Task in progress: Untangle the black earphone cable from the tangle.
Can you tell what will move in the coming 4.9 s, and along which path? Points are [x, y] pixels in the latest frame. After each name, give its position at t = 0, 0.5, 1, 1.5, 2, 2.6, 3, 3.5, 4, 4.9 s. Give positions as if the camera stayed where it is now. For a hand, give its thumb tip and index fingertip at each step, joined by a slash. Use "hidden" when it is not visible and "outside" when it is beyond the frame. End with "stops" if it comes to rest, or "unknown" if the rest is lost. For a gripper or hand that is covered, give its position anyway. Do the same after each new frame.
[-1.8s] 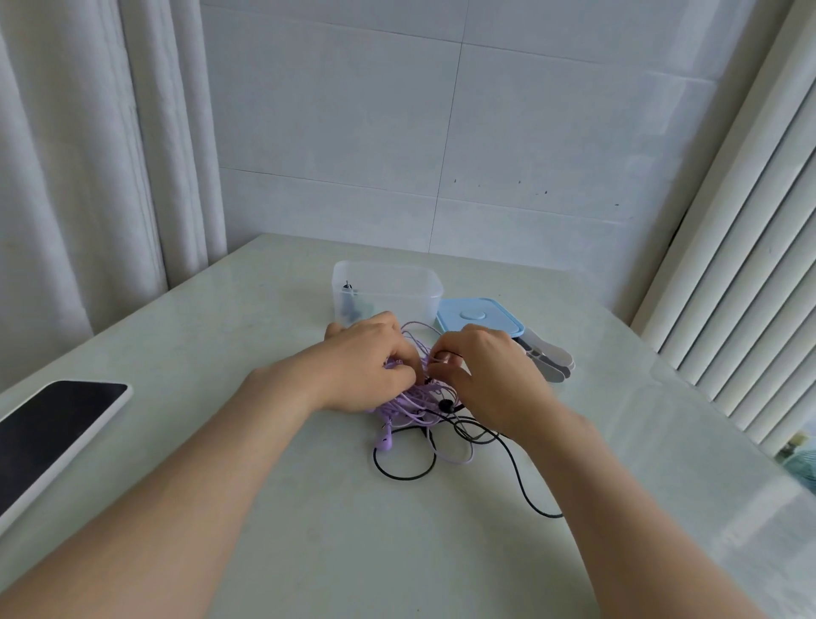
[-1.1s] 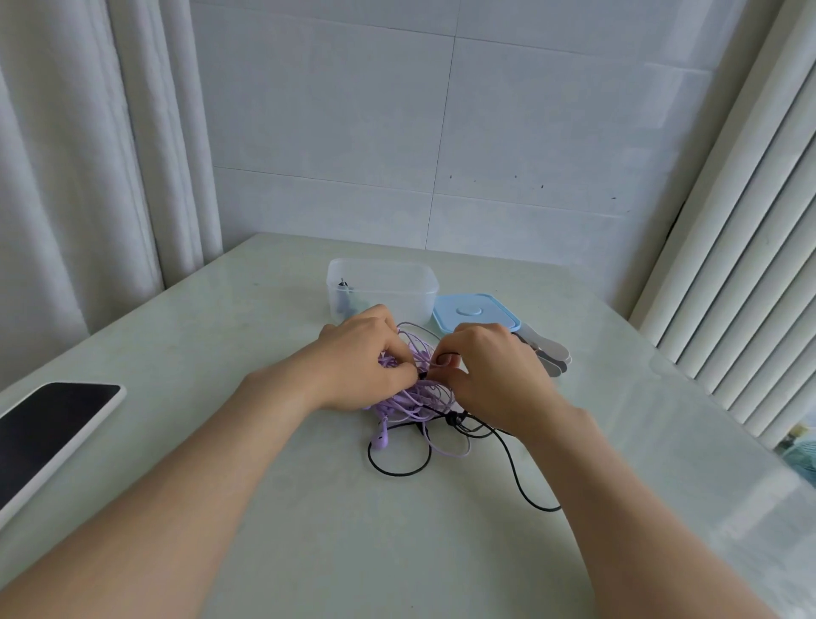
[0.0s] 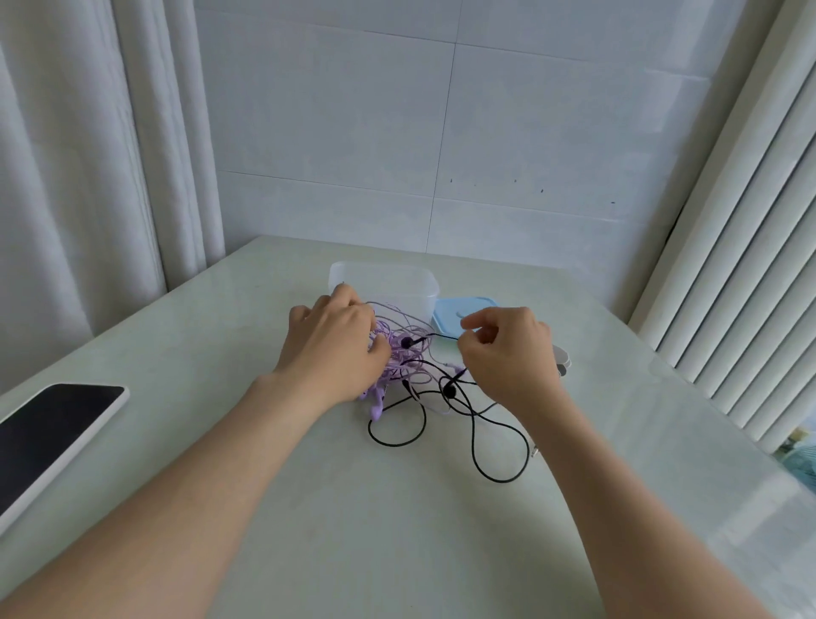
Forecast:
black earphone cable: [456, 403] [457, 404] [459, 406] [459, 407] [466, 412] [469, 408] [467, 405] [446, 392] [432, 385] [415, 374]
tangled purple earphones: [398, 360] [412, 360] [418, 361] [415, 369] [421, 363] [412, 364] [412, 362] [403, 354] [403, 346] [393, 352]
left hand: [378, 327]/[370, 327] [404, 329]/[431, 325] [450, 373]/[427, 344] [428, 310]/[429, 322] [442, 362]/[419, 351] [433, 369]/[431, 362] [434, 366]/[413, 366] [410, 318]/[403, 323] [377, 296]/[374, 308] [405, 284]/[400, 283]
right hand: [476, 333]/[462, 333] [467, 309]/[448, 316] [486, 299]/[468, 311] [465, 299]/[448, 312] [517, 270]/[498, 277] [503, 315]/[489, 284] [527, 326]/[492, 297] [442, 344]/[453, 370] [456, 360]/[456, 377] [415, 358]/[415, 343]

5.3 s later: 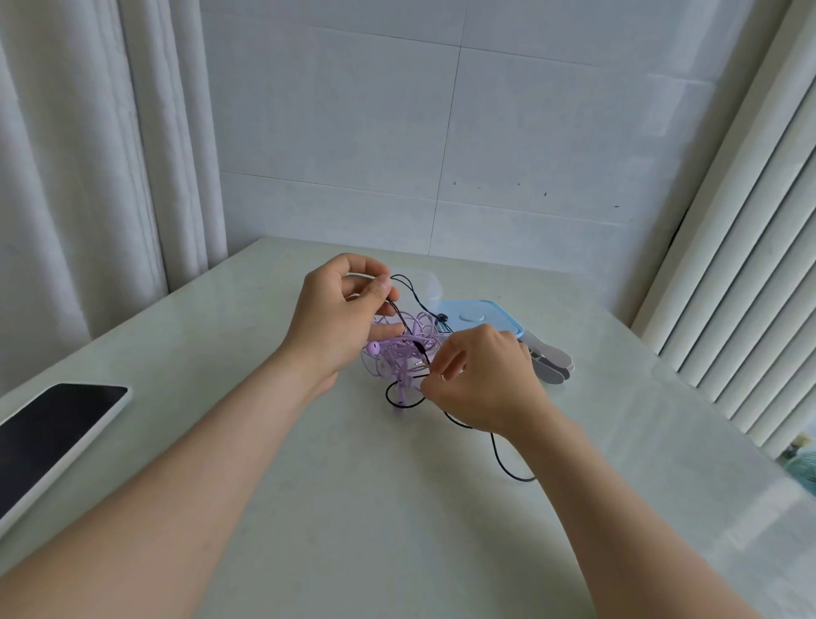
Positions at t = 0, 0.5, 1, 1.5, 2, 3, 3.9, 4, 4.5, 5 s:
black earphone cable: [422, 361] [445, 377] [468, 368] [466, 373] [470, 372] [451, 367] [461, 394] [462, 394] [453, 395] [464, 397]
tangled purple earphones: [402, 354] [403, 352] [407, 337] [378, 339] [407, 350] [395, 339] [414, 384] [417, 384] [398, 373] [375, 360]
left hand: [381, 283]/[382, 282] [418, 304]/[396, 283] [394, 327]/[382, 305] [325, 334]/[360, 284] [417, 323]/[397, 318] [343, 317]/[376, 322] [417, 371]/[403, 375] [417, 374]/[400, 374] [374, 342]/[350, 358] [352, 317]/[329, 335]
right hand: [429, 378]/[435, 377] [444, 334]/[424, 338] [509, 284]/[482, 283] [509, 291]/[491, 297] [559, 280]/[539, 275] [472, 292]/[470, 303] [488, 290]/[481, 299] [473, 294]/[468, 307] [456, 344]/[436, 311] [444, 335]/[431, 350]

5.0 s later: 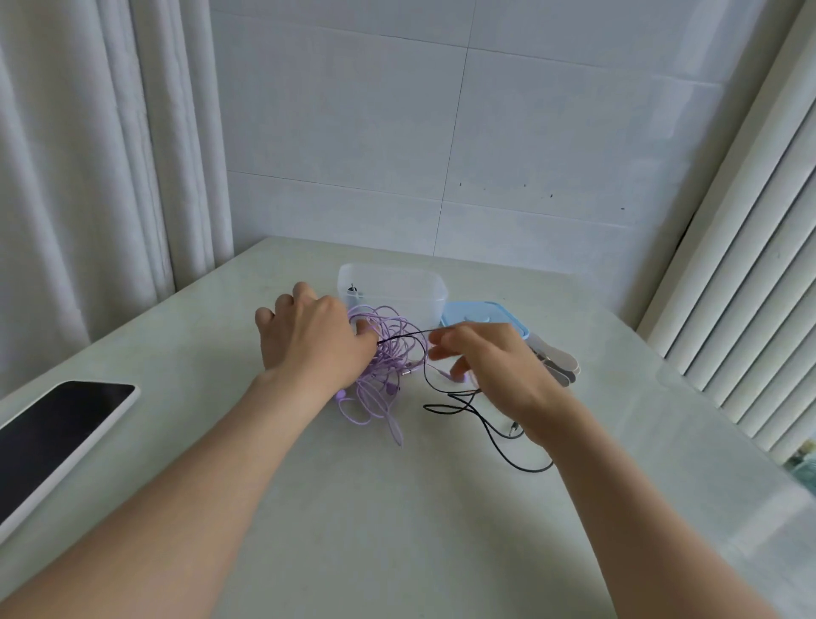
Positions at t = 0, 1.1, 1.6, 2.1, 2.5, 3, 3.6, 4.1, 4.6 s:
black earphone cable: [469, 400] [476, 401] [481, 401] [487, 406] stops
tangled purple earphones: [380, 361] [383, 362] [391, 360] [423, 380] [428, 387] [414, 378] [413, 395] stops
left hand: [358, 318]/[334, 336] [362, 317]/[334, 341] [335, 333]/[355, 327] [416, 368]/[453, 320] [460, 336]/[448, 331] [415, 324]/[412, 315] [435, 321]/[455, 339] [450, 337]/[426, 330] [417, 343]/[419, 319]
right hand: [450, 336]/[437, 351] [486, 339]/[460, 333] [526, 295]/[518, 300] [555, 291]/[534, 291] [544, 279]/[523, 284] [548, 293]/[533, 291] [532, 290]/[517, 290] [543, 295]/[524, 293] [572, 277]/[551, 280]

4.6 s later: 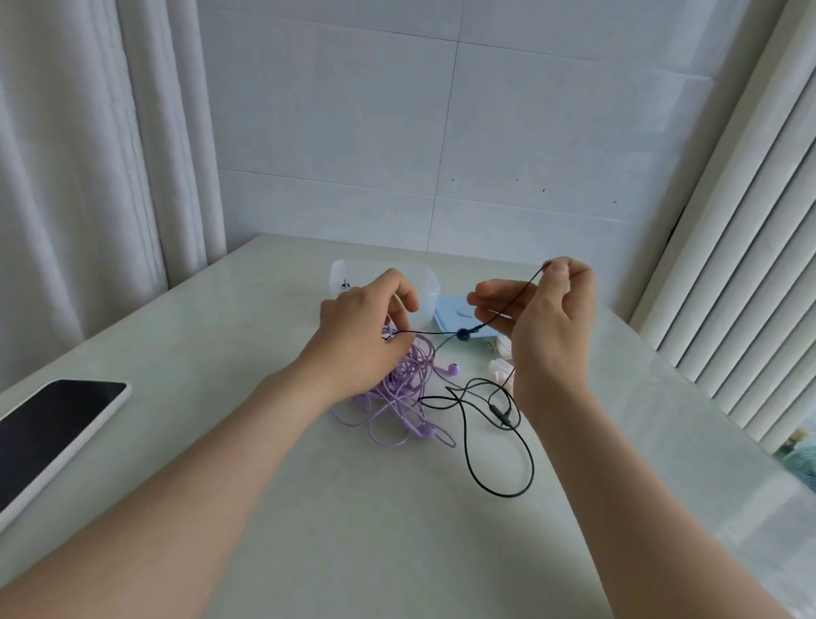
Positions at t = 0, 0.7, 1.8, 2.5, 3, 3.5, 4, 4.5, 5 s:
black earphone cable: [482, 396] [476, 392] [470, 398] [450, 401] [450, 393] [467, 383] [481, 393] [481, 376] [498, 380]
tangled purple earphones: [402, 383] [394, 375] [394, 378] [390, 376] [382, 378] [384, 373] [397, 380] [399, 383] [365, 361]
left hand: [409, 337]/[410, 313] [357, 334]/[433, 336] [380, 305]/[412, 319] [373, 290]/[401, 304] [365, 273]/[381, 280] [375, 255]/[384, 315] [401, 278]/[392, 317] [444, 339]/[424, 331] [315, 314]/[355, 302]
right hand: [561, 269]/[541, 272] [550, 253]/[532, 259] [533, 284]/[520, 288] [437, 356]/[424, 335] [446, 346]/[419, 347] [463, 305]/[444, 312] [528, 298]/[510, 287] [543, 270]/[530, 263] [581, 271]/[566, 256]

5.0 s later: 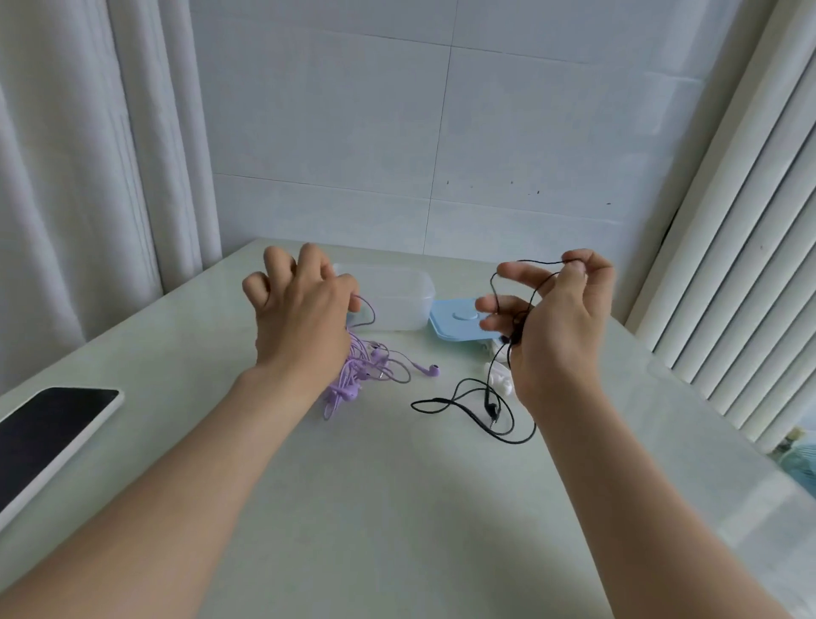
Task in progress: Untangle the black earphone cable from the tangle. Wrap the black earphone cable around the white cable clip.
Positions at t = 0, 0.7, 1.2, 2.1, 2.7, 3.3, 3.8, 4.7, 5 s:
black earphone cable: [492, 383] [474, 425] [491, 448] [474, 429] [468, 432] [474, 436] [499, 441] [469, 440] [463, 435]
tangled purple earphones: [360, 365] [310, 362] stops
white cable clip: [501, 378] [501, 378] [501, 378] [501, 378] [501, 378] [501, 378] [501, 378] [441, 334] [432, 321]
left hand: [309, 318]/[349, 307] [406, 376]/[361, 378] [443, 370]/[444, 380] [413, 305]/[414, 316] [408, 295]/[418, 299] [445, 331]/[457, 337] [465, 358]/[499, 360] [457, 331]/[432, 334] [453, 329]/[453, 314]
right hand: [573, 274]/[558, 259] [474, 332]/[468, 354] [505, 404]/[512, 381] [512, 380]/[511, 383] [493, 380]/[488, 395] [453, 315]/[442, 321] [565, 297]/[562, 316] [455, 304]/[442, 308] [448, 308]/[448, 308]

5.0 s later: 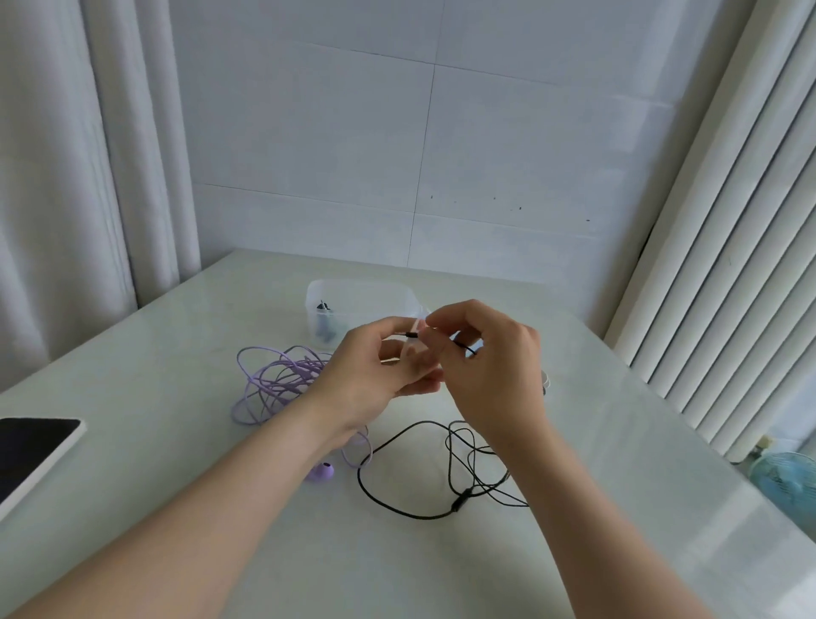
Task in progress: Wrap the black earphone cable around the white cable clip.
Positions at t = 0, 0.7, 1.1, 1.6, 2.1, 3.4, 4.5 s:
black earphone cable: [446, 462] [451, 464] [451, 466] [445, 474] [459, 474] [465, 473] [458, 476]
white cable clip: [416, 342] [421, 336] [423, 332] [406, 320] [436, 353] [430, 337] [435, 364]
left hand: [436, 352]/[437, 335] [406, 320]/[428, 332] [408, 320]/[423, 328] [391, 307]/[399, 317] [439, 331]/[444, 349] [415, 340]/[425, 330] [428, 360]/[438, 352]
right hand: [432, 331]/[432, 331] [457, 329]/[449, 321] [439, 333]/[443, 356] [407, 371]/[405, 384] [454, 332]/[448, 356] [452, 333]/[456, 353] [457, 315]/[463, 344]

